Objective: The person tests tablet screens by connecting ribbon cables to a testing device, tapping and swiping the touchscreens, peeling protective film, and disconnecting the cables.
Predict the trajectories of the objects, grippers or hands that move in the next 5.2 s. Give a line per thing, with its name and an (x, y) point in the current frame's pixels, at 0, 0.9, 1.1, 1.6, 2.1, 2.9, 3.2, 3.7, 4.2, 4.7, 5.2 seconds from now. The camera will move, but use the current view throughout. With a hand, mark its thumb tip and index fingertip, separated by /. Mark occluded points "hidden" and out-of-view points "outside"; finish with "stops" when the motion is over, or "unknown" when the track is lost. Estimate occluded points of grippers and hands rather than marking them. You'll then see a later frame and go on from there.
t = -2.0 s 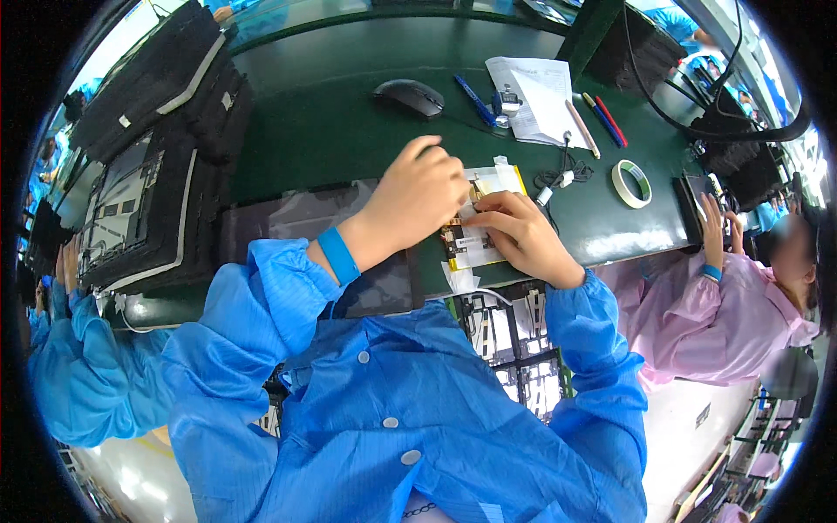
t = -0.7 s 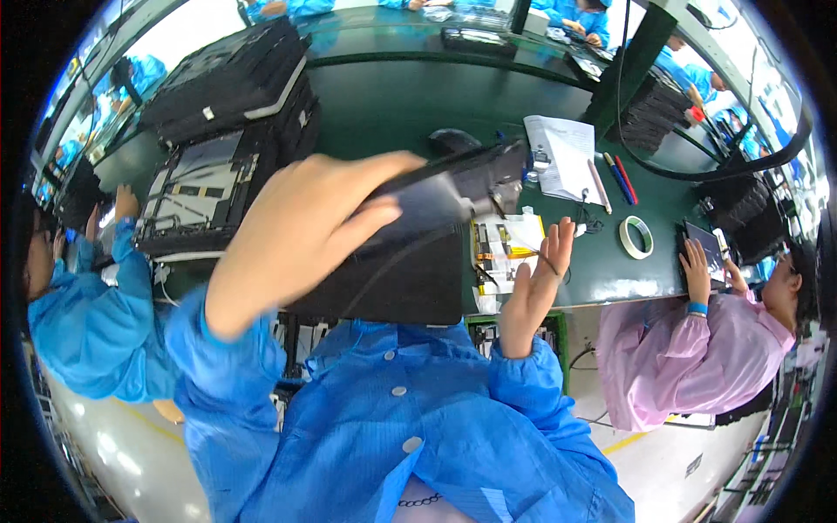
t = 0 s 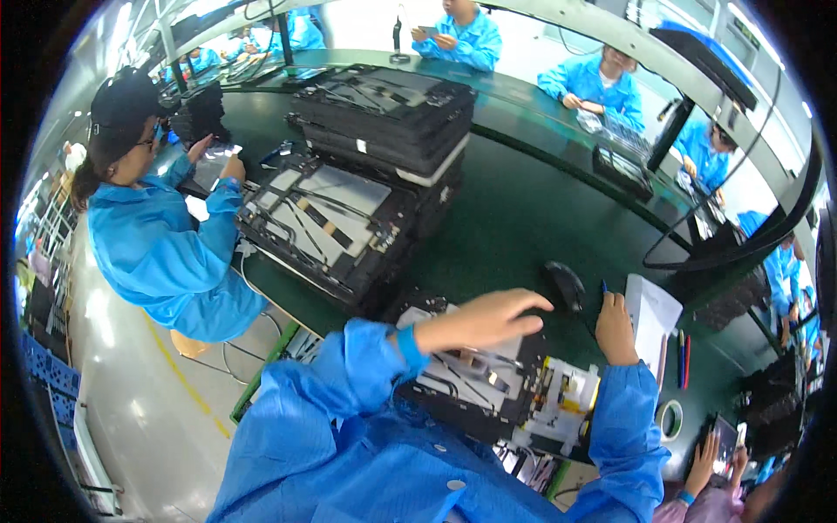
tablet screen assembly with ribbon cables: (464, 366) (468, 354) (465, 357) (461, 356) (459, 358) (570, 242) (556, 206) (523, 182) stops
blue marker pen: (605, 290) (552, 443) (539, 446) (541, 453) (539, 462) (633, 305) (610, 227) (648, 246) (679, 345) (592, 328) (592, 328)
left hand: (536, 337)/(550, 312) (474, 420)/(508, 356) (467, 425)/(507, 359) (463, 422)/(506, 356) (390, 390)/(402, 309) (526, 282)/(508, 202) (537, 223)/(517, 168) (574, 211)/(578, 189) (610, 325)/(635, 319) (626, 427)/(634, 468) (230, 373)/(321, 432)
right hand: (607, 317)/(608, 294) (545, 419)/(547, 425) (528, 416)/(534, 428) (522, 417)/(528, 433) (542, 422)/(539, 417) (635, 280)/(655, 268) (607, 222)/(621, 218) (631, 241)/(634, 239) (663, 328)/(665, 324) (603, 313)/(602, 287) (444, 243)/(446, 218)

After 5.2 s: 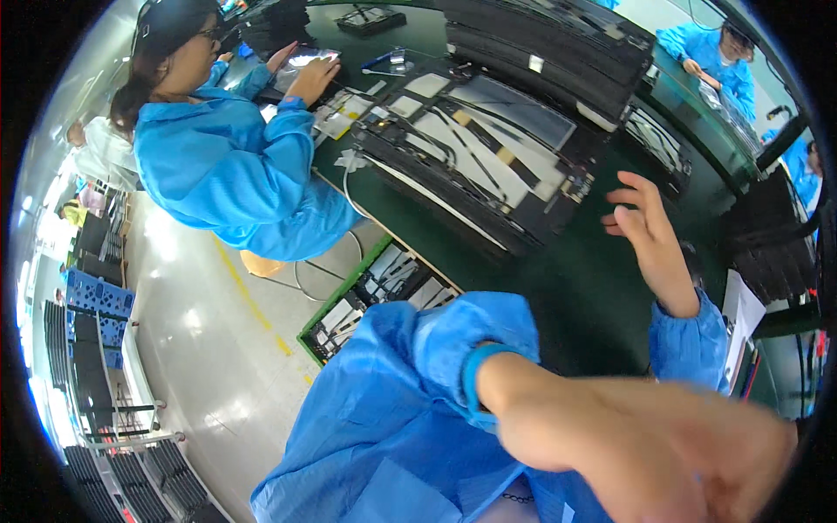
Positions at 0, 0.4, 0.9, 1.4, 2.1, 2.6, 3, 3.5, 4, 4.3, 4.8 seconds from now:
tablet screen assembly with ribbon cables: (477, 144) (483, 140) (602, 223) (608, 337) (596, 310) (595, 310) (588, 308) (592, 314) (588, 327) (590, 325) (595, 330)
left hand: outside/(666, 521) (376, 132)/(356, 110) (407, 223)/(360, 118) (518, 325)/(518, 278) (519, 229)/(452, 181) (540, 310)/(556, 284) (541, 301)/(539, 247) (549, 316)/(540, 258) (513, 281)/(515, 244) (526, 276)/(536, 268) (547, 241)/(550, 245)
right hand: (627, 211)/(625, 180) (595, 169)/(592, 157) (695, 315)/(697, 269) (654, 388)/(676, 358) (638, 353)/(654, 314) (603, 348)/(615, 312) (603, 354)/(609, 316) (590, 357)/(604, 316) (637, 372)/(653, 355) (636, 370)/(655, 349) (620, 427)/(628, 395)

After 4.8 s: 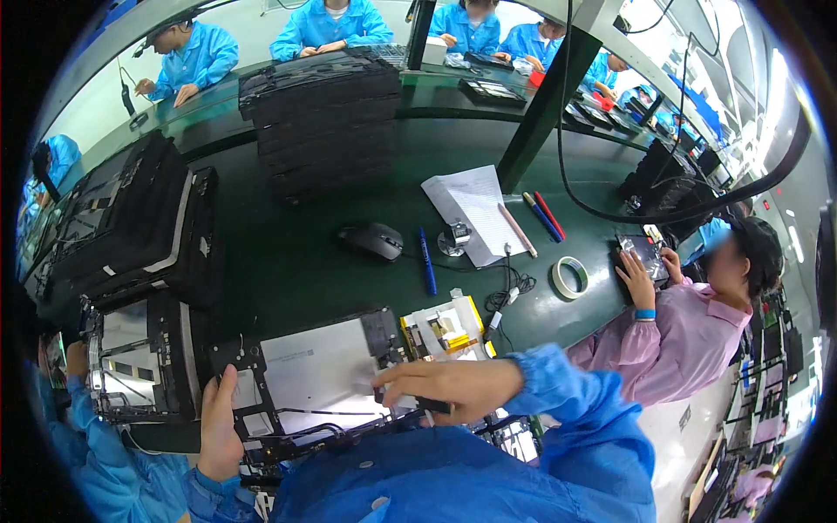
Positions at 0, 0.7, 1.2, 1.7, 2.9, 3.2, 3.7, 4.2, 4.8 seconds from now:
tablet screen assembly with ribbon cables: (320, 386) (350, 415) (324, 372) stops
clear protective film: hidden (350, 415) (324, 372) stops
left hand: (225, 371)/(237, 366) (297, 465)/(321, 475) (243, 400)/(268, 364) (296, 381)/(295, 322) (417, 350)/(411, 350) (397, 353)/(392, 355) (395, 353)/(390, 354) (399, 351)/(392, 353) (441, 368)/(435, 342)
right hand: (426, 421)/(391, 404) (444, 297)/(419, 307) (404, 348)/(398, 315) (415, 342)/(409, 328) (441, 363)/(441, 334) (443, 362)/(441, 335) (443, 361)/(441, 335) (439, 365)/(429, 347) (451, 358)/(442, 349)

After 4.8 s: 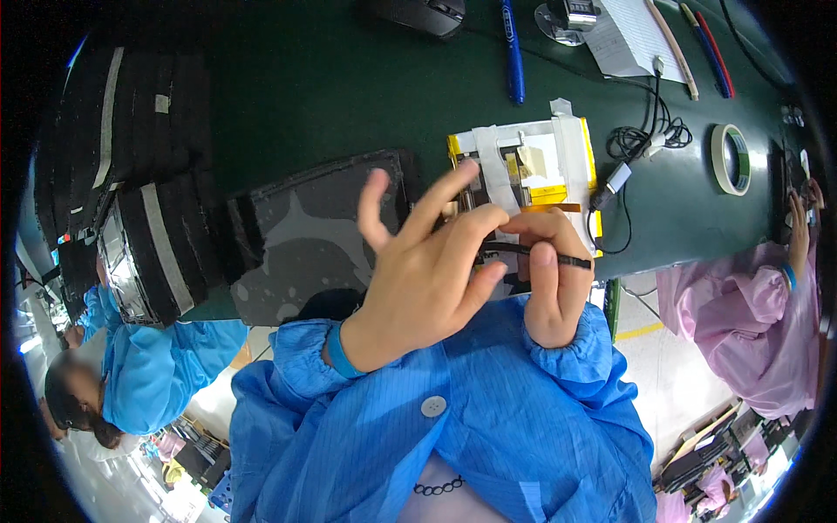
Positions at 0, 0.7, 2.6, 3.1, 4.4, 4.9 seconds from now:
left hand: (497, 256)/(496, 209) (475, 238)/(471, 234) (460, 220)/(460, 220) (488, 241)/(476, 196) unknown
right hand: (520, 242)/(509, 220) (504, 239)/(499, 209) (506, 247)/(496, 218) (542, 174)/(529, 144) (569, 154)/(557, 141) (578, 154)/(553, 137)

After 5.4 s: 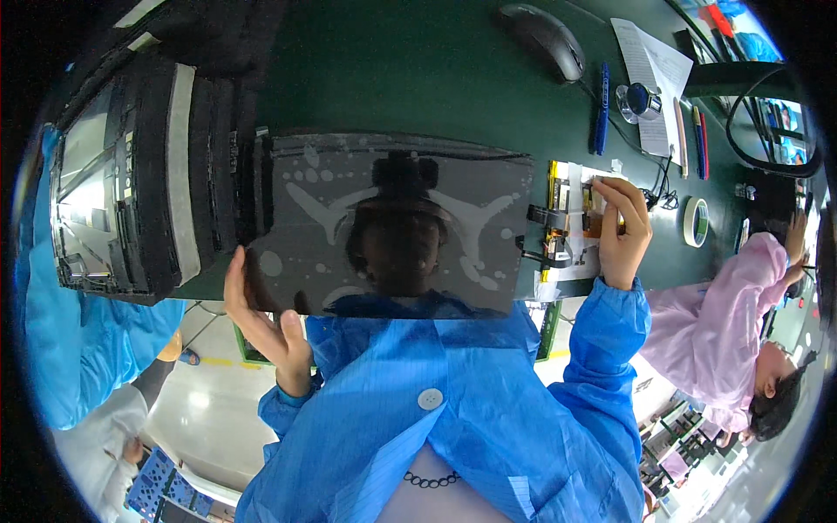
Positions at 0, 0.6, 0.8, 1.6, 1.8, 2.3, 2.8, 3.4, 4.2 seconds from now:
clear protective film: (392, 225) (392, 229) (387, 232) (379, 230) (380, 228) (394, 230) (395, 230) (392, 229) (391, 266)
left hand: (288, 303)/(230, 263) (340, 307)/(257, 261) (404, 348)/(385, 287) (265, 293)/(246, 242) (307, 290)/(273, 235) (261, 146)/(258, 141) (259, 147)/(257, 132) (258, 167)/(256, 119) (279, 290)/(238, 209)
right hand: (613, 201)/(600, 182) (619, 203)/(608, 183) (633, 225)/(631, 199) (487, 303)/(464, 284) (487, 302)/(464, 283) (537, 271)/(522, 242) (552, 250)/(556, 210) (549, 239)/(551, 198) (497, 291)/(498, 290)

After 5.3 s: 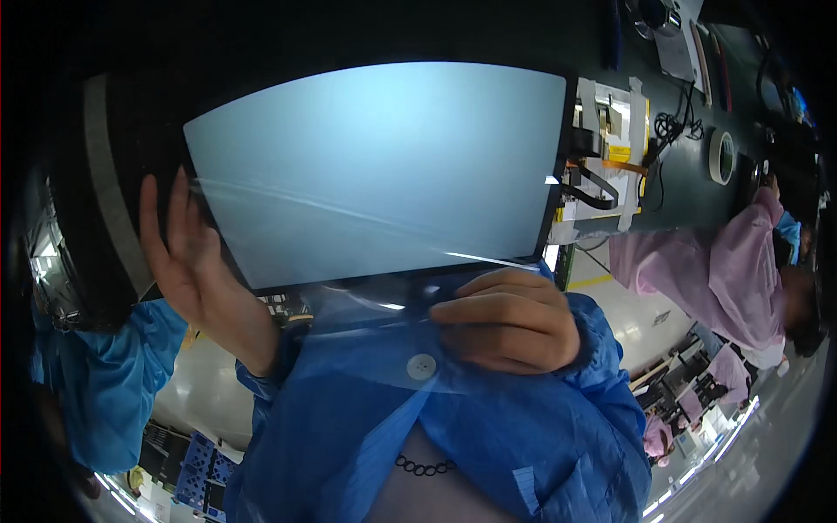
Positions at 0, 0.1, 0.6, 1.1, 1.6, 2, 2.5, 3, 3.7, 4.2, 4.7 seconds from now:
tablet screen assembly with ribbon cables: (386, 177) (388, 176) (360, 171) (360, 171) (360, 169) (353, 174) stops
clear protective film: (373, 281) (365, 286) (362, 220) (371, 184) (515, 268) (527, 295) (364, 279) (343, 197) (351, 199) (347, 219) (230, 259)
left hand: (200, 226)/(154, 186) (199, 222)/(153, 181) (287, 285)/(273, 282) (298, 276)/(287, 226) (273, 239)/(217, 162) (251, 269)/(181, 199) (279, 307)/(243, 284) (237, 157)/(228, 154) (186, 193)/(230, 141) (226, 194)/(246, 156) (228, 224)/(240, 174)
right hand: (467, 327)/(466, 321) (449, 355)/(443, 340) (566, 211)/(628, 160) (520, 179)/(491, 129) (572, 181)/(555, 187) (560, 190)/(558, 197) (535, 163)/(541, 89) (518, 248)/(520, 196) (519, 59)/(476, 15) (418, 144)/(395, 120) (264, 417)/(231, 402)

